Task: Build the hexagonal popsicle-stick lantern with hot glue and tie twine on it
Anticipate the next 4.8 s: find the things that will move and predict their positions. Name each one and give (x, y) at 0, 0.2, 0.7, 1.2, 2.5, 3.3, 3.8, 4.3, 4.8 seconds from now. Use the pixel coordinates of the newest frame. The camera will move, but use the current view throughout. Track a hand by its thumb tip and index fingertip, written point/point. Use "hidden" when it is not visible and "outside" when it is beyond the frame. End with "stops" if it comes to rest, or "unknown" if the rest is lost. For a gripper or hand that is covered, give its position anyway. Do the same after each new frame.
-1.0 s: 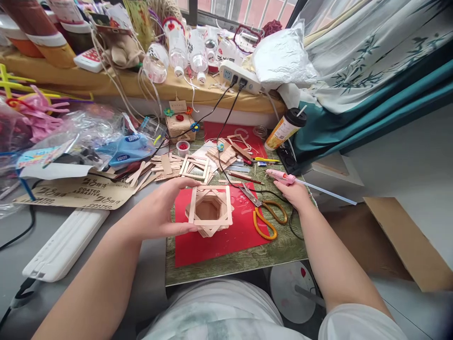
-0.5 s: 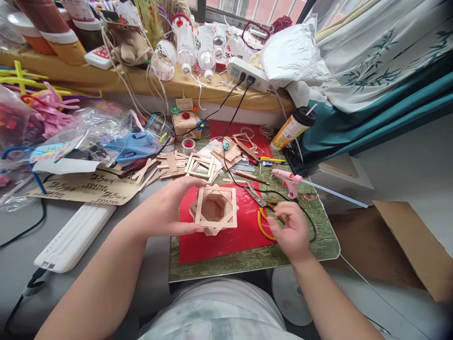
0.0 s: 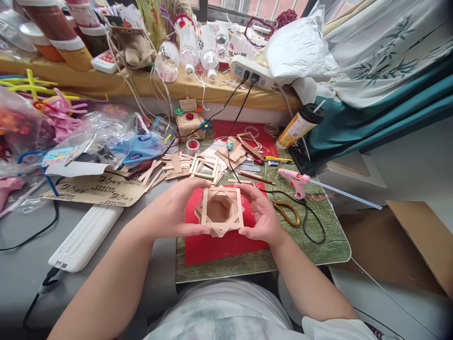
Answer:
left hand: (210, 230)/(212, 186) (209, 233)/(212, 187) (209, 231)/(213, 190) (210, 228)/(217, 192) (208, 231)/(216, 193) (208, 229)/(217, 192) (208, 231)/(215, 190) (207, 227)/(216, 190) (209, 229)/(206, 178)
right hand: (237, 234)/(240, 187) (234, 234)/(238, 190) (233, 235)/(235, 193) (233, 235)/(235, 194) (231, 235)/(233, 194) (231, 233)/(232, 195) (230, 231)/(235, 194) (229, 235)/(236, 191) (246, 210)/(242, 186)

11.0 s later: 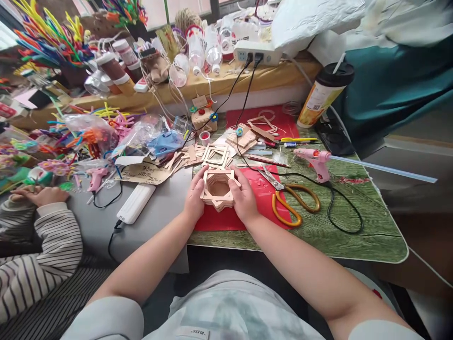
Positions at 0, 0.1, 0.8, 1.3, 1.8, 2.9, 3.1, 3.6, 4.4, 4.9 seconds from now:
black smartphone: (335, 136) (335, 136) (335, 136) (335, 136) (335, 136) (335, 136) (335, 136) (334, 129) (425, 145) (417, 217)
left hand: (203, 179)/(208, 166) (203, 178)/(208, 166) (202, 178)/(208, 167) (202, 178)/(207, 167) (188, 151)/(194, 151) (197, 156)/(198, 164) (198, 157)/(201, 165) (192, 152)/(201, 162) stops
right hand: (231, 179)/(230, 164) (231, 179)/(230, 164) (233, 178)/(227, 166) (235, 178)/(229, 167) (238, 176)/(233, 169) (263, 198)/(252, 194) (324, 205)/(325, 218) (336, 142)/(347, 134) outside/(423, 135) (406, 224)/(410, 203)

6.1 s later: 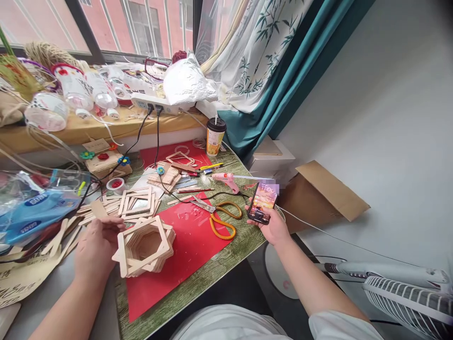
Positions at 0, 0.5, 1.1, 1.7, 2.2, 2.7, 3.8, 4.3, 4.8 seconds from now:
black smartphone: (263, 202) (270, 199) (268, 191) (263, 188) (263, 191) (263, 189) (240, 158) (225, 159) (219, 165)
left hand: (102, 216)/(120, 221) (104, 215)/(120, 221) (103, 216)/(118, 221) (103, 216)/(119, 220) (103, 215)/(119, 221) (104, 215)/(119, 221) (104, 214)/(120, 220) (107, 216)/(119, 222) (113, 227)/(131, 228)
right hand: (263, 207)/(259, 195) (277, 196)/(265, 192) (276, 188)/(266, 183) (270, 188)/(262, 179) (265, 190)/(258, 183) (264, 190)/(259, 183) (242, 162)/(243, 160) (225, 165)/(233, 160) unknown

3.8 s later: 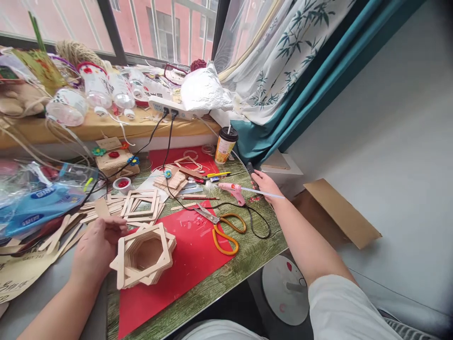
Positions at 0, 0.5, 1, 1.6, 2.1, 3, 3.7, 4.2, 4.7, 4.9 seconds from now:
stacked popsicle-stick lantern: (144, 255) (144, 255) (144, 255) (135, 261) (141, 257) (146, 257) (156, 247) (149, 239) (152, 245) (155, 245)
black smartphone: (251, 171) (234, 168) (231, 174) stops
left hand: (108, 215)/(123, 222) (110, 217)/(121, 224) (116, 231)/(133, 233) (99, 244)/(120, 235) (126, 304)/(132, 228) (103, 305)/(125, 230) (132, 269)/(143, 234) (121, 238)/(134, 238) (131, 268)/(143, 237) (131, 270)/(142, 234)
right hand: (252, 174)/(252, 172) (232, 174)/(241, 169) unknown

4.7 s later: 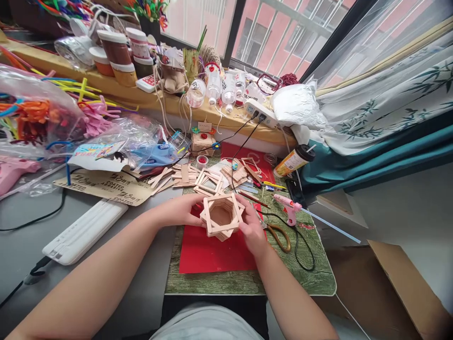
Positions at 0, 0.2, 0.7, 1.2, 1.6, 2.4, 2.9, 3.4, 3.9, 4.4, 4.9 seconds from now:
square popsicle-stick frame: (208, 183) (208, 183) (208, 183) (208, 183) (208, 183) (209, 181) (195, 163) hidden hidden hidden hidden
red pencil: (253, 198) (253, 198) (253, 198) (253, 198) (253, 198) (253, 198) (253, 198) (253, 198) (253, 198) (252, 195) (282, 192)
left hand: (208, 225)/(216, 207) (206, 226)/(215, 204) (215, 235)/(219, 194) (214, 235)/(220, 197) (214, 220)/(218, 192) (207, 186)/(207, 188) (199, 179)/(197, 181) (198, 189)/(194, 193) (208, 188)/(207, 193) (206, 186)/(206, 193) (207, 190)/(208, 196)
right hand: (239, 222)/(236, 195) (238, 221)/(237, 198) (231, 224)/(240, 198) (229, 225)/(236, 199) (235, 222)/(239, 199) (237, 220)/(238, 199) (248, 216)/(247, 200) (254, 197)/(252, 197) (254, 194)/(253, 197) (261, 201)/(258, 202) (272, 194)/(269, 190)

